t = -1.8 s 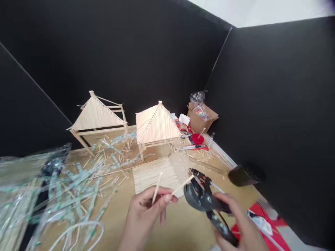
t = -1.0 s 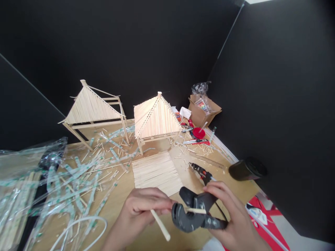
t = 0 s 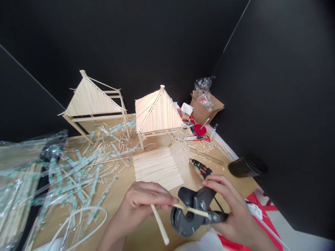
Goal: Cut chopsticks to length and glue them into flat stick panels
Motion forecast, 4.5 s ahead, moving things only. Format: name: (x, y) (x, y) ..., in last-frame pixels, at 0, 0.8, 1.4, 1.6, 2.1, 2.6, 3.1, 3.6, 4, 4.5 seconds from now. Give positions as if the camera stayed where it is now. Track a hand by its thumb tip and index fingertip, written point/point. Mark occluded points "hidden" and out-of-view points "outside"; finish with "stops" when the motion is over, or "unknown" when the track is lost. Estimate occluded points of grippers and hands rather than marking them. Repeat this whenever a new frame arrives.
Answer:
black plier-style cutter: (194, 216) (192, 203) (191, 182) (189, 179) (187, 181) (186, 179) (187, 178) (191, 184) (191, 190) (191, 205)
bunch of bare wooden chopsticks: (170, 208) (167, 198) (164, 176) (164, 174) (161, 171) (163, 169) (164, 171) (170, 179) (172, 183) (176, 198)
left hand: (167, 202)/(178, 204) (168, 195)/(176, 196) (173, 178)/(176, 181) (175, 173)/(176, 181) (165, 169)/(171, 165) (164, 171)/(170, 162) (165, 171)/(165, 172) (169, 181)/(175, 181) (167, 185)/(174, 189) (167, 193)/(178, 200)
right hand: (210, 205)/(204, 185) (204, 201)/(201, 183) (195, 193)/(194, 179) (191, 188)/(190, 185) (187, 191)/(188, 180) (190, 193)/(193, 178) (191, 191)/(195, 176) (197, 195)/(200, 178) (199, 196)/(200, 179) (198, 199)/(201, 183)

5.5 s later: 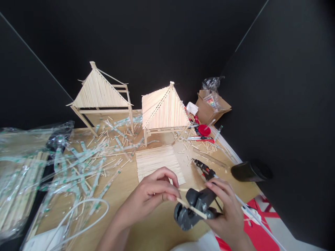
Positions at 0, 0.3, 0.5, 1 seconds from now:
black plier-style cutter: (195, 211) (194, 210) (194, 209) (192, 194)
bunch of bare wooden chopsticks: (180, 200) (180, 200) (180, 200) (176, 186)
left hand: (174, 195)/(182, 203) (173, 193)/(181, 202) (173, 192)/(181, 202) (175, 184)/(179, 192)
right hand: (200, 204)/(207, 185) (201, 202)/(207, 185) (200, 200)/(205, 184) (197, 198)/(200, 182)

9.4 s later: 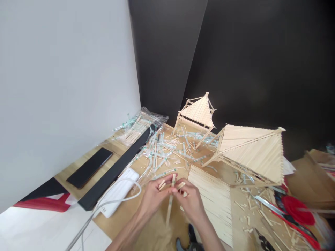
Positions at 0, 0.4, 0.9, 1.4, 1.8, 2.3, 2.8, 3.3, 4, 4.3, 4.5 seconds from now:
bunch of bare wooden chopsticks: (162, 185) (161, 183) (162, 182) (157, 181) (173, 164) (203, 216) (192, 206) (185, 202) (190, 200) (188, 197) (191, 195)
pair of chopsticks in a clear sleeve: (172, 195) (177, 189) (174, 189) (217, 188) (199, 209) hidden hidden hidden hidden hidden hidden
left hand: (175, 190)/(175, 176) (178, 187)/(178, 184) (181, 184)/(180, 185) (169, 184)/(166, 185) (180, 161)/(181, 157) (218, 216)/(222, 239) (198, 215)/(190, 228) (186, 210)/(187, 223) (194, 211)/(193, 222) (192, 209)/(191, 213) (193, 204)/(197, 210)
right hand: (172, 191)/(172, 196) (172, 191)/(171, 194) (185, 178)/(181, 175) (252, 187)/(250, 183) (222, 188)/(220, 199) (210, 200)/(207, 197) (189, 209)/(186, 209) (186, 205)/(186, 213) (186, 203)/(185, 211) (185, 198)/(183, 203) (189, 196)/(188, 202)

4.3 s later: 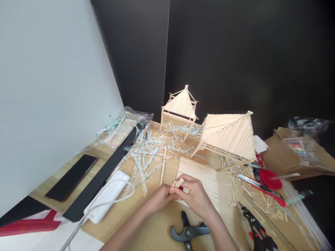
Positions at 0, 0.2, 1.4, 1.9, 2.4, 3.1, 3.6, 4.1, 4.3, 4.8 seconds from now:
black plier-style cutter: (188, 233) (188, 233) hidden (232, 218) (225, 223) (221, 234) (221, 225) (229, 213) (232, 216) (233, 217)
bunch of bare wooden chopsticks: (177, 186) (179, 184) (198, 172) (197, 178) (198, 185) (200, 194) (201, 192) (204, 190) (204, 194) (208, 186)
left hand: (182, 196)/(181, 200) (182, 191)/(186, 196) (207, 180)/(197, 182) (203, 186)/(194, 190) (204, 198)/(195, 196) (202, 205)/(202, 207) (203, 202)/(202, 205) (215, 197)/(214, 201) (219, 200)/(216, 203) (217, 192)/(212, 196)

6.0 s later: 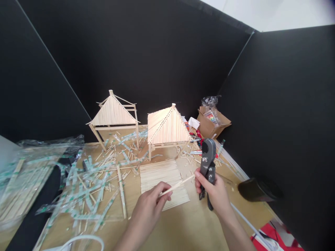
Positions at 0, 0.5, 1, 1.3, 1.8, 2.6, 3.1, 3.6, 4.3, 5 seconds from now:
black plier-style cutter: (207, 166) (196, 200) (198, 218) (196, 219) (196, 216) (194, 189) (181, 208) (160, 240) hidden hidden
bunch of bare wooden chopsticks: (173, 188) (168, 198) (170, 211) (170, 212) (170, 210) (159, 197) (119, 174) (106, 180) outside (130, 184)
left hand: (170, 192)/(171, 196) (160, 201)/(158, 213) (162, 212)/(160, 224) (163, 212)/(161, 224) (164, 211)/(162, 221) (169, 184)/(173, 191) (123, 177)/(120, 176) (124, 174)/(125, 170) outside/(6, 203) (128, 172)/(137, 176)
right hand: (196, 173)/(196, 174) (202, 202)/(197, 182) (204, 207)/(198, 188) (203, 207)/(197, 190) (201, 206)/(196, 190) (191, 198)/(193, 199) unknown

